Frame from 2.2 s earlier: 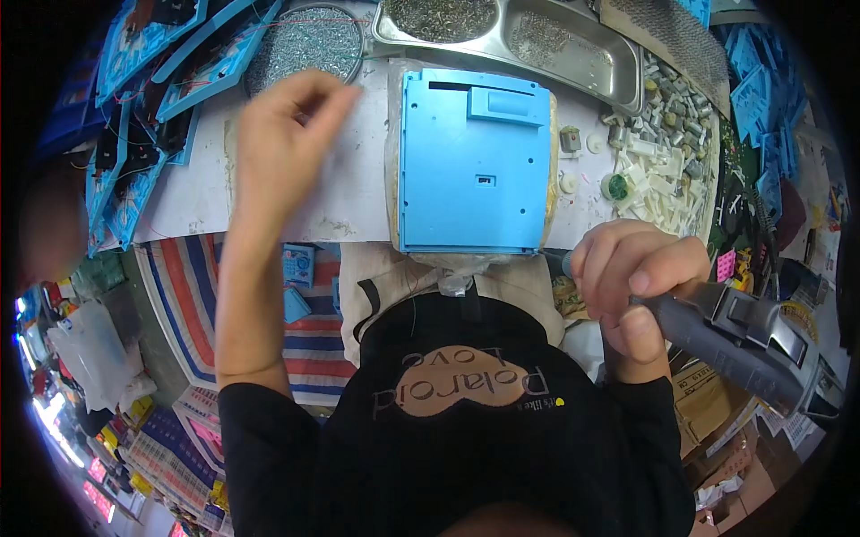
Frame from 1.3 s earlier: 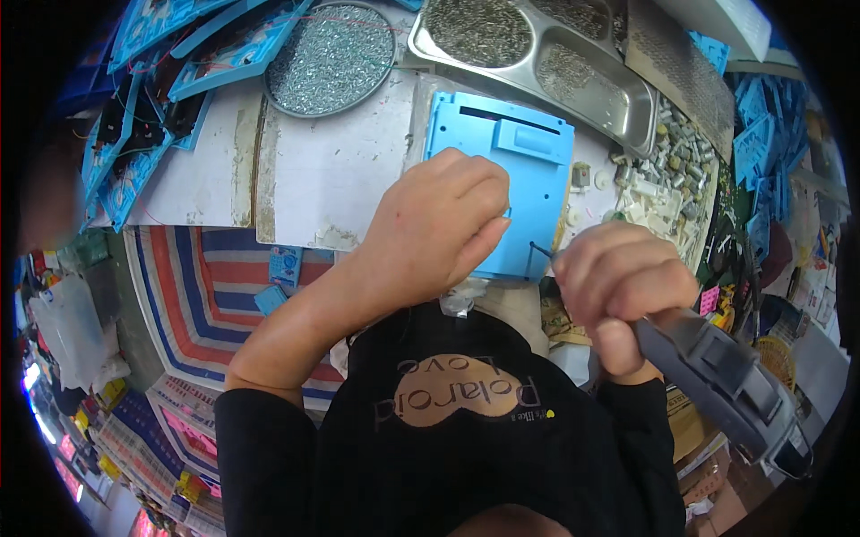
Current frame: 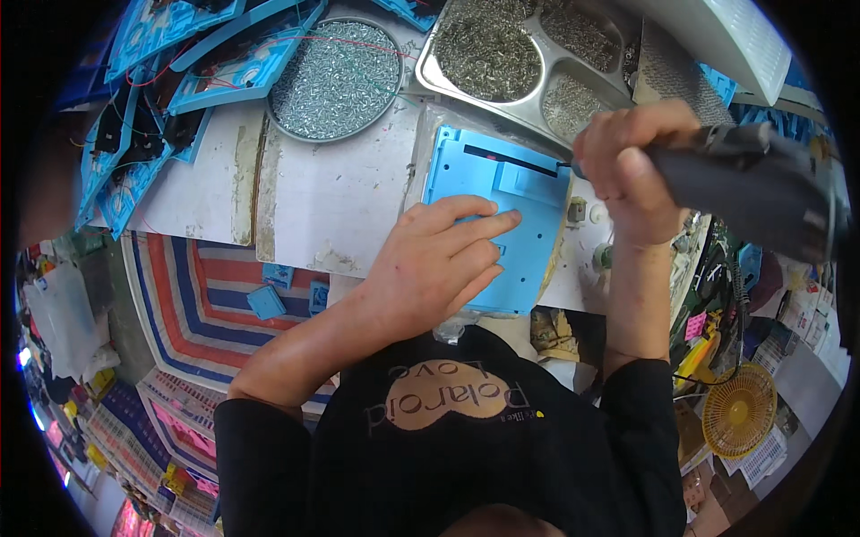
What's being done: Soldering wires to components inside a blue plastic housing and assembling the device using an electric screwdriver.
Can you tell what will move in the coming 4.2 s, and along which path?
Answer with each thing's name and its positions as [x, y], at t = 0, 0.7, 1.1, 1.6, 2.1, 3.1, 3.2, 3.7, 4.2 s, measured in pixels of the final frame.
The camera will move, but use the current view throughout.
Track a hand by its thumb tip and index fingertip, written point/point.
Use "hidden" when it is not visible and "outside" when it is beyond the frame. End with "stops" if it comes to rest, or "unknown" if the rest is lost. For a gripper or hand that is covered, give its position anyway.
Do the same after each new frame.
grey electric screwdriver: [726, 181] [700, 303] [647, 92] [645, 139] [655, 393] [561, 394] [559, 385] [543, 464] [534, 453]
left hand: [487, 270]/[488, 261] [464, 245]/[468, 232] [466, 252]/[458, 254] [472, 251]/[460, 246] [455, 246]/[451, 236] [370, 156]/[359, 156] [393, 220]/[385, 207] [431, 288]/[424, 279] [425, 305]/[457, 251]
right hand: [638, 162]/[643, 142] [675, 339]/[677, 257] [498, 75]/[511, 70] [443, 143]/[495, 135] [610, 418]/[604, 316] [387, 322]/[417, 299] [387, 319]/[405, 299] [466, 467]/[476, 377] [394, 381]/[415, 365]

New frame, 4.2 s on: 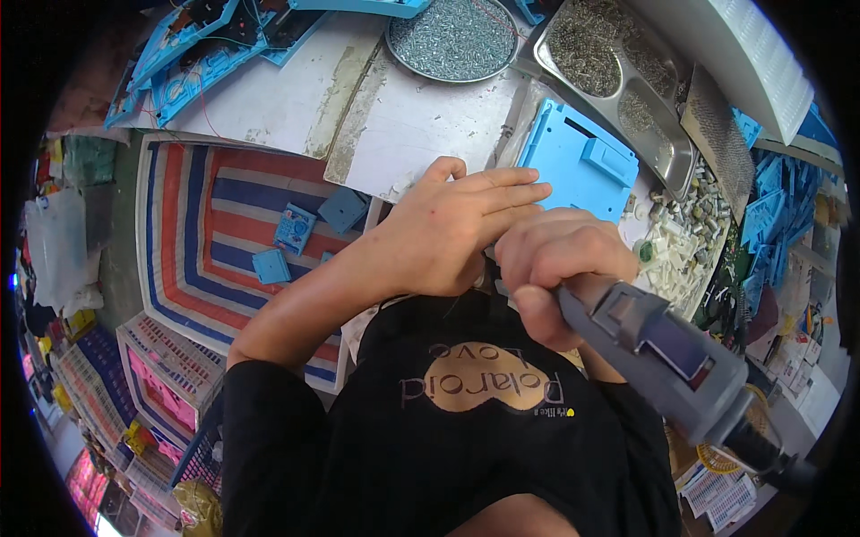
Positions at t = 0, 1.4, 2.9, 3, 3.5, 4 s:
grey electric screwdriver: [652, 356] [794, 310] hidden hidden hidden hidden
open blue housing with brown circuit board and wires: hidden hidden [602, 189] [590, 213] [567, 190] [570, 188]
left hand: [496, 255]/[540, 206] [521, 156]/[529, 115] [512, 200]/[524, 143] [522, 252]/[544, 181] [491, 258]/[523, 193] [533, 284]/[558, 263]
right hand: [509, 290]/[539, 270] [785, 303]/[789, 250] [640, 206]/[602, 172] [620, 216]/[605, 189] [591, 209]/[604, 212] [588, 336]/[606, 314]

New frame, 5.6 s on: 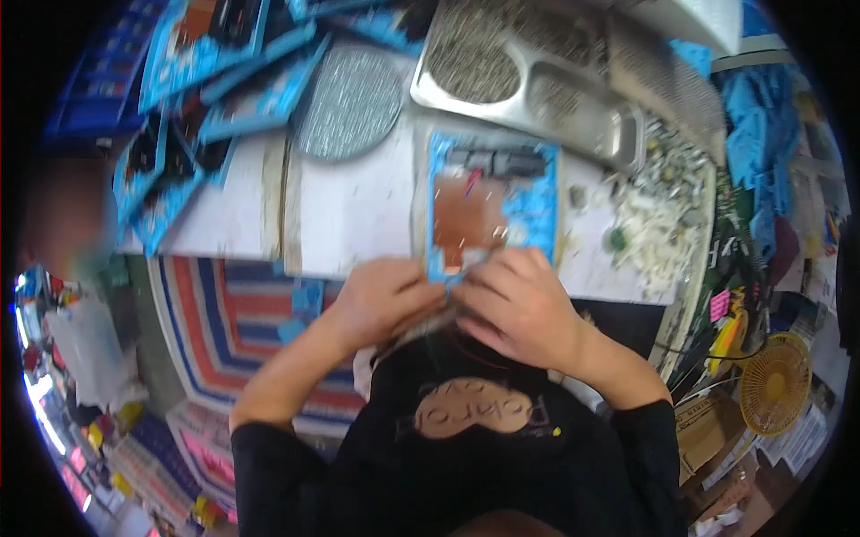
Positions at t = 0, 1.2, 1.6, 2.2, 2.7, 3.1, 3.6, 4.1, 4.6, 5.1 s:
white plastic latch with stem: hidden hidden hidden hidden [710, 193] [683, 268] [584, 306] [553, 310] [600, 292] [552, 244]
small metal spring: hidden hidden hidden hidden hidden hidden [529, 283] [512, 301] hidden hidden
left hand: [435, 308]/[440, 294] [432, 300]/[435, 288] [432, 300]/[437, 286] [424, 307]/[434, 289] [509, 125]/[509, 108] [584, 108]/[579, 100] [520, 294]/[536, 261] [513, 305]/[518, 290] [527, 225]/[525, 209] [494, 230]/[500, 221]

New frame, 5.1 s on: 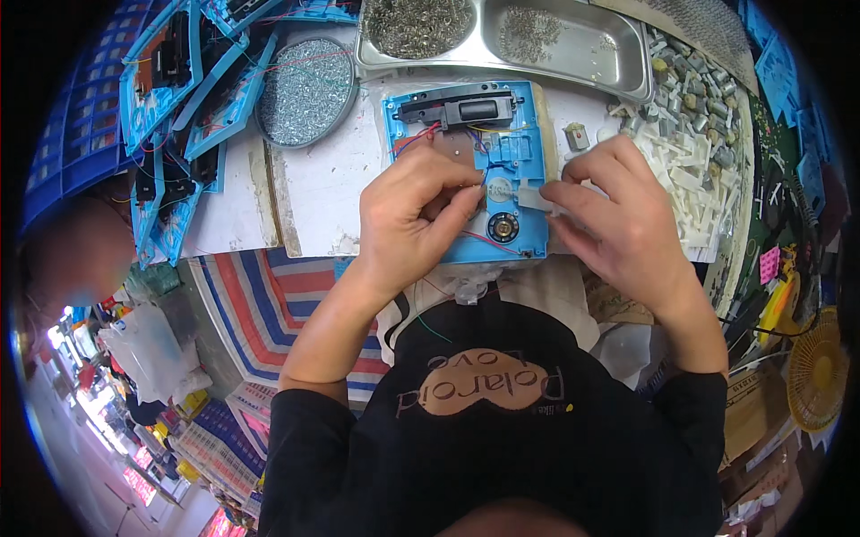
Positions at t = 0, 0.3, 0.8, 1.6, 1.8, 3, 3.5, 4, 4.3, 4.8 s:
white plastic latch with stem: [535, 199] [518, 192] [505, 188] hidden hidden hidden [518, 191] stops
small silver motor: hidden hidden hidden [623, 176] [626, 229] [662, 183] [646, 179] [537, 227] [541, 228] [537, 252]
small white plastic gear: hidden hidden hidden hidden hidden hidden hidden [532, 253] [533, 251] [514, 253]
left hand: [474, 190]/[475, 179] [474, 190]/[476, 179] [468, 196]/[469, 186] [605, 207]/[605, 152] [615, 220]/[616, 194] [691, 100]/[702, 87] [482, 256]/[498, 249] [518, 257]/[507, 216] [518, 261]/[509, 224] [502, 265]/[504, 251]
right hand: [565, 220]/[556, 195] [550, 205]/[541, 181] [533, 223]/[530, 191] [632, 191]/[627, 163] [614, 245]/[625, 199] [668, 207]/[664, 168] [658, 202]/[647, 159] [539, 261]/[525, 198] [541, 259]/[533, 196] [539, 268]/[535, 228]

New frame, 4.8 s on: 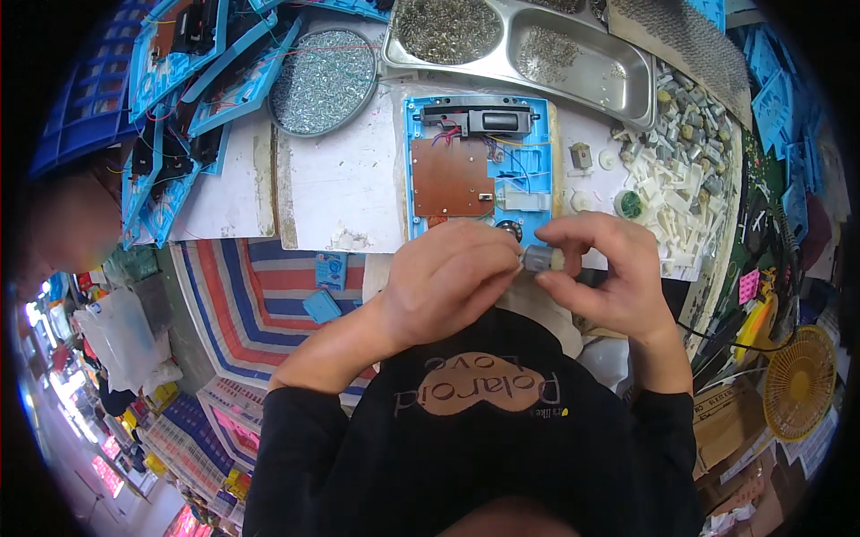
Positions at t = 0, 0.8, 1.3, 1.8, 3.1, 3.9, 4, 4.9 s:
small silver motor: [542, 259] [536, 260] [595, 225] [595, 147] [530, 162] hidden hidden [527, 164]
left hand: [505, 270]/[513, 255] [500, 259]/[502, 245] [486, 173]/[512, 143] [491, 197]/[504, 178] [487, 229]/[500, 208] [461, 150]/[468, 127] [448, 160]/[455, 140] [499, 166]/[507, 153]
right hand: [541, 275]/[543, 236] [536, 279]/[541, 248] [595, 241]/[605, 215] [596, 163]/[604, 130] [552, 176]/[550, 146] [505, 180]/[496, 164] [509, 180]/[500, 162] [528, 171]/[541, 164]

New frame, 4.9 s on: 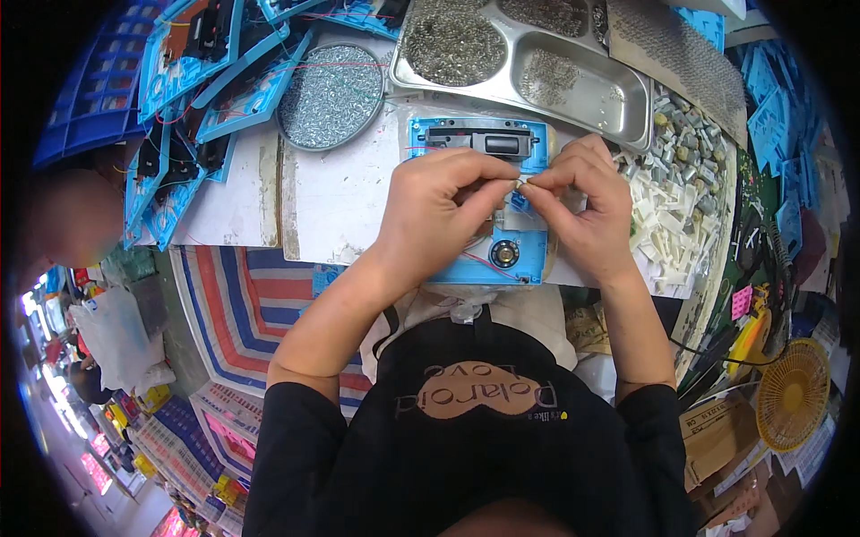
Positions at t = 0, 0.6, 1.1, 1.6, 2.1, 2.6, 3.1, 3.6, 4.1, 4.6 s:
black-handled soldering iron: hidden [779, 281] [728, 325] [622, 253] [613, 254] [622, 256] [632, 258] [618, 266] [611, 263] [619, 264]
right hand: [527, 193]/[539, 187] [783, 303]/[780, 290] [730, 326]/[735, 309] [600, 251]/[616, 231] [591, 252]/[610, 234] [601, 254]/[620, 234] [614, 262]/[633, 242] [601, 270]/[620, 249] [592, 266]/[611, 246] [601, 268]/[618, 248]

